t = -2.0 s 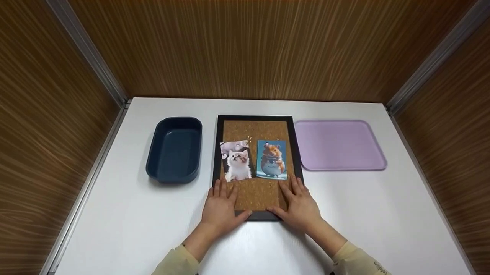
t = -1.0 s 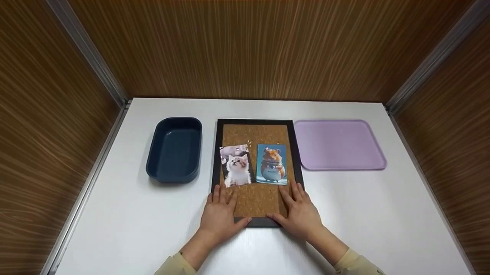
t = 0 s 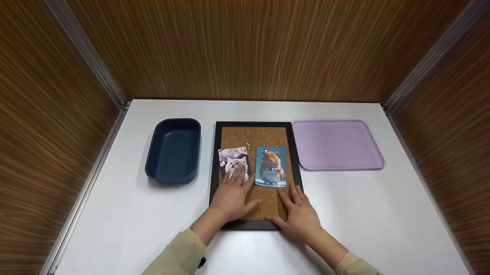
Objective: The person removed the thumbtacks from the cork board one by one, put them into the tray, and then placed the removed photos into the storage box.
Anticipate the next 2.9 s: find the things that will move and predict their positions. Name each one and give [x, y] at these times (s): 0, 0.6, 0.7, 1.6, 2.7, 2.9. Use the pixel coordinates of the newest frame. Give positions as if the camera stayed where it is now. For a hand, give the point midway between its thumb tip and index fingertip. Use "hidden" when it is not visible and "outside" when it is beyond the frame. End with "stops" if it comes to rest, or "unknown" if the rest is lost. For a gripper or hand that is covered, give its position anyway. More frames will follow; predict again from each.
left hand: [261, 185] [271, 178] stops
right hand: [278, 201] [278, 201] [278, 201] [278, 201] [283, 155] [282, 147]

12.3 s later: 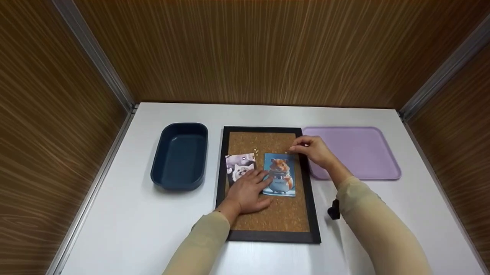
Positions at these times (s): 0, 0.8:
white thumbtack: [290, 149] [308, 149]
right hand: [295, 146] [313, 146]

